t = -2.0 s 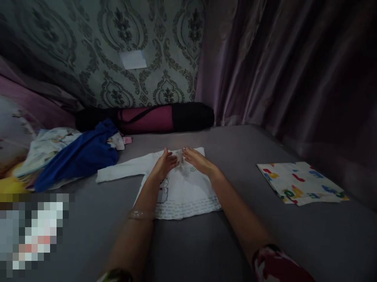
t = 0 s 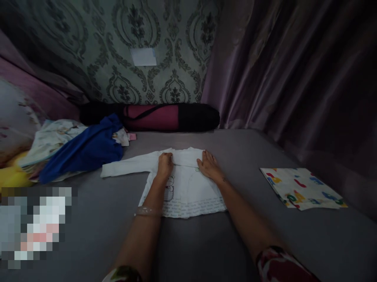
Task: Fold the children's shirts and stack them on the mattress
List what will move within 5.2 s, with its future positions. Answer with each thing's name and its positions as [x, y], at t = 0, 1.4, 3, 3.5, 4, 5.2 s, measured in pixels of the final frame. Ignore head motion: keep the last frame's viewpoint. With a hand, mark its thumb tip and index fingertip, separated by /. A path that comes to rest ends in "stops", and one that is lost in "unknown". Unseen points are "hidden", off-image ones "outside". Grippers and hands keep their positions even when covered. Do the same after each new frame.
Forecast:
left hand: [172, 159]/[175, 157] [181, 160]/[178, 154] [153, 152]/[150, 148] [134, 155]/[129, 153] [120, 163]/[111, 163] [103, 160]/[97, 159]
right hand: [199, 159]/[204, 151] [195, 159]/[201, 150] [180, 159]/[183, 151] [170, 160]/[172, 151] [165, 162]/[168, 153] [140, 166]/[149, 155]

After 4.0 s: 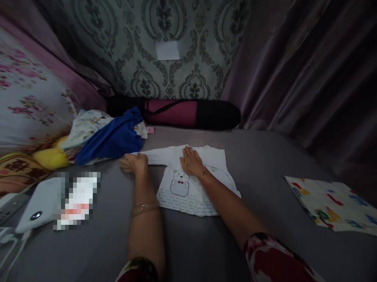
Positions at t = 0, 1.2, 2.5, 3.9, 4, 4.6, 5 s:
left hand: [140, 155]/[132, 153] [126, 150]/[121, 150] [165, 134]/[163, 136] unknown
right hand: [181, 158]/[184, 149] [157, 160]/[166, 150] [183, 154]/[181, 148] [212, 158]/[211, 143] [208, 156]/[207, 143] [193, 158]/[193, 151] [197, 157]/[196, 148]

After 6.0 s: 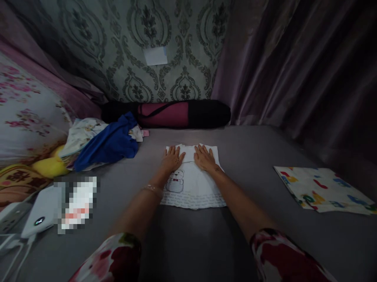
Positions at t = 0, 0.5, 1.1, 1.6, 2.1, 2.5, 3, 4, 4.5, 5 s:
white baby shirt with bear print: [192, 177] [192, 177] [192, 177] [192, 176] [191, 176] [191, 177] [192, 176] [192, 177] [192, 177] [195, 193]
left hand: [184, 154]/[178, 148] [178, 151]/[172, 147] [188, 154]/[186, 146] [191, 166]/[189, 155] [188, 181]/[186, 169] [186, 199]/[184, 182] [159, 187]/[157, 178] [155, 200]/[164, 183] [158, 197]/[168, 189] [150, 219]/[165, 208]
right hand: [195, 154]/[195, 147] [201, 152]/[203, 146] [196, 154]/[195, 146] [193, 164]/[190, 155] [193, 179]/[192, 166] [193, 199]/[191, 183] [226, 185]/[223, 177] [231, 195]/[219, 184] [233, 197]/[214, 189] [246, 217]/[225, 207]

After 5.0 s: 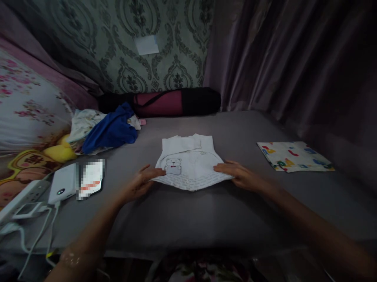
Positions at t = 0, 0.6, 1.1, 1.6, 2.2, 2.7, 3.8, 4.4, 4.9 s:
white baby shirt with bear print: [189, 162] [188, 154] [189, 148] stops
left hand: [154, 182]/[165, 175] [164, 155]/[166, 155] [165, 142]/[167, 141] [165, 145]/[166, 145] [183, 146]/[184, 142] [186, 148]/[184, 150] [184, 147]/[182, 142] [185, 138]/[187, 138] [166, 140]/[168, 138]
right hand: [231, 177]/[214, 171] [215, 152]/[211, 150] [214, 143]/[209, 138] [217, 144]/[217, 142] [199, 146]/[195, 147] [197, 140]/[196, 139] [194, 147]/[193, 145] [192, 140]/[191, 141] [206, 139]/[204, 142]

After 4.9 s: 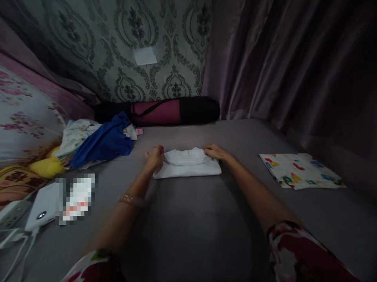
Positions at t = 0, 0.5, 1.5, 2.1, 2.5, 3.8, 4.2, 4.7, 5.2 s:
left hand: [163, 152]/[165, 150] [162, 156]/[160, 159] [166, 158]/[162, 156] [167, 159]/[166, 157] [165, 157]/[165, 155] [191, 171]/[194, 161] [191, 170]/[193, 160] [190, 166]/[191, 159] [183, 164]/[180, 155]
right hand: [205, 151]/[203, 154] [210, 152]/[210, 154] [203, 159]/[199, 154] [189, 157]/[188, 151] [187, 153]/[185, 150] [188, 150]/[189, 149] [199, 150]/[203, 152] [212, 151]/[209, 148] [189, 163]/[187, 155]

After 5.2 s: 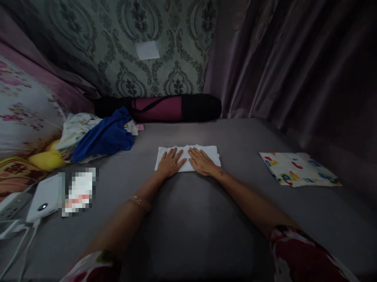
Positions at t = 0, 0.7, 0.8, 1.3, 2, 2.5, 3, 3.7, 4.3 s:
left hand: [184, 161]/[181, 151] [172, 158]/[169, 150] [174, 155]/[171, 147] [177, 157]/[173, 149] [188, 159]/[186, 153] [171, 160]/[169, 154] [162, 157]/[164, 152] [155, 156]/[157, 151] [152, 153]/[156, 150]
right hand: [190, 160]/[188, 151] [205, 156]/[205, 148] [204, 154]/[204, 146] [200, 155]/[202, 148] [192, 157]/[192, 149] [181, 156]/[183, 148] [175, 158]/[177, 149] [164, 157]/[167, 149] [157, 166]/[155, 151]

